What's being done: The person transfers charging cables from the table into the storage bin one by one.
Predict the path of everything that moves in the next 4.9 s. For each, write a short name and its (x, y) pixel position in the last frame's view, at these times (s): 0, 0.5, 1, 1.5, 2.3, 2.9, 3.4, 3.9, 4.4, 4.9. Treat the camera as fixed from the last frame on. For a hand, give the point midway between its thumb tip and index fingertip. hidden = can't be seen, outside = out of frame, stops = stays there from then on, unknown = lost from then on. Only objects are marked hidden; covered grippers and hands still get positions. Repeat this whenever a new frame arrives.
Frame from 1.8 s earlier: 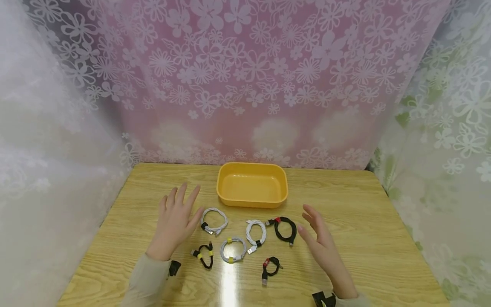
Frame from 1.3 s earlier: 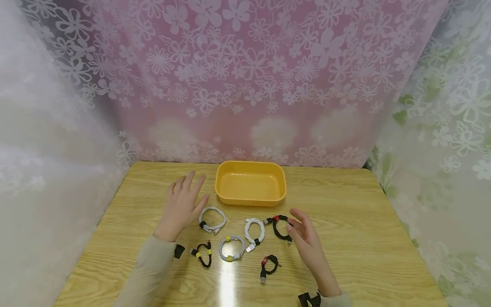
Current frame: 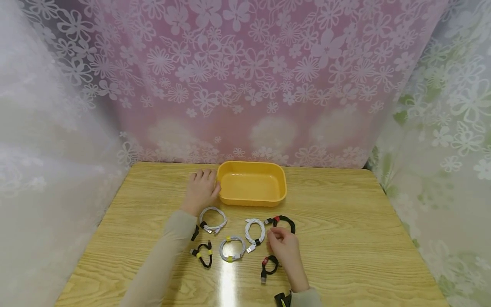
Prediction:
white coiled cable with black tie: (255, 233) (255, 233) (255, 233) (255, 236) (253, 236) (253, 235) (255, 230) (257, 225) (257, 220) (256, 214)
right hand: (274, 230) (270, 230) (267, 228) (269, 232) (266, 233) (266, 231) (269, 227) (271, 222) (271, 217) (270, 211)

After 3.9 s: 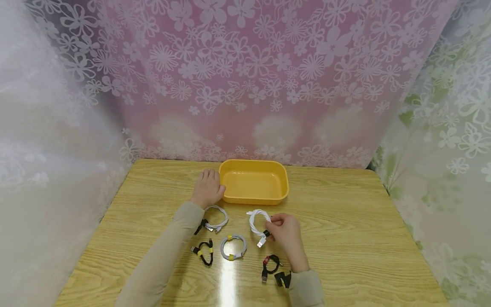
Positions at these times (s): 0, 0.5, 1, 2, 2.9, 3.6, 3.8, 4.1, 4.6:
white coiled cable with black tie: (259, 224) (259, 219) (258, 213) (256, 198) (254, 182) (253, 180) (254, 183) (254, 185) (253, 187)
right hand: (273, 222) (273, 217) (272, 210) (270, 196) (266, 180) (265, 178) (265, 181) (264, 183) (263, 186)

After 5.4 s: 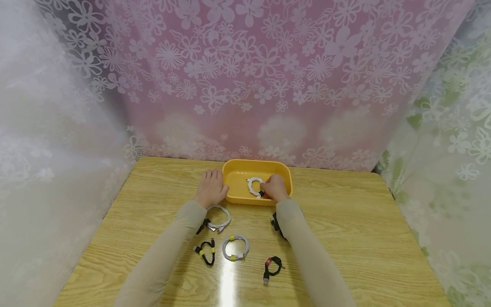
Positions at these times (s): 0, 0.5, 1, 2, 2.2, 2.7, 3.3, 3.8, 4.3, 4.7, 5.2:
right hand: (268, 187) (270, 180) (269, 176) (278, 181) (280, 185) (290, 198) (299, 216) (299, 221) (300, 223) (300, 225) (300, 227)

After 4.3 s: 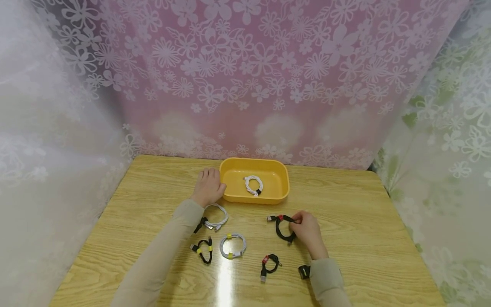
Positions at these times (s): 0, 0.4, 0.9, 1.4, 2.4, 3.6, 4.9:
large black coiled cable with red tie: (285, 228) (285, 229) (284, 230) (281, 230) (276, 225) (268, 206) (257, 187)
right hand: (297, 221) (297, 223) (297, 225) (294, 225) (288, 220) (281, 201) (269, 184)

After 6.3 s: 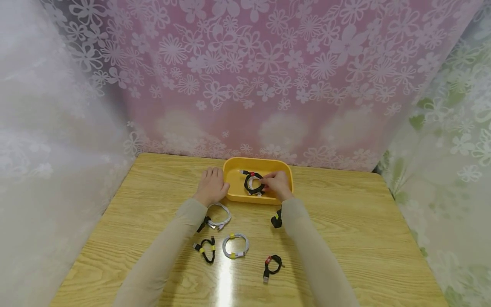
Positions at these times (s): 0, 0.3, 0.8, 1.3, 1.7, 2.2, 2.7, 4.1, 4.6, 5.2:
right hand: (266, 180) (266, 180) (266, 180) (265, 180) (266, 177) (268, 175) (273, 179) (280, 225) (283, 251) (283, 264)

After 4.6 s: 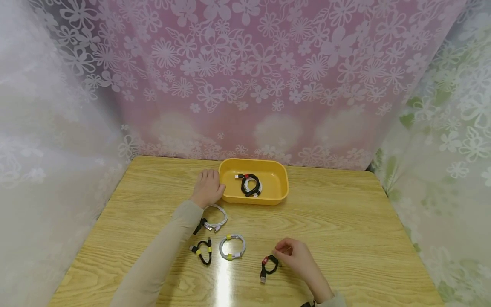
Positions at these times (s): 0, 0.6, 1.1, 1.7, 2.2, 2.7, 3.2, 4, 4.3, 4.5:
small black coiled cable with red tie: (269, 265) (269, 266) (270, 269) (269, 268) (269, 268) (268, 265) (271, 257) (272, 240) (270, 233) (268, 227)
right hand: (279, 250) (278, 264) (278, 264) (278, 264) (278, 263) (277, 260) (280, 252) (281, 236) (280, 230) (278, 224)

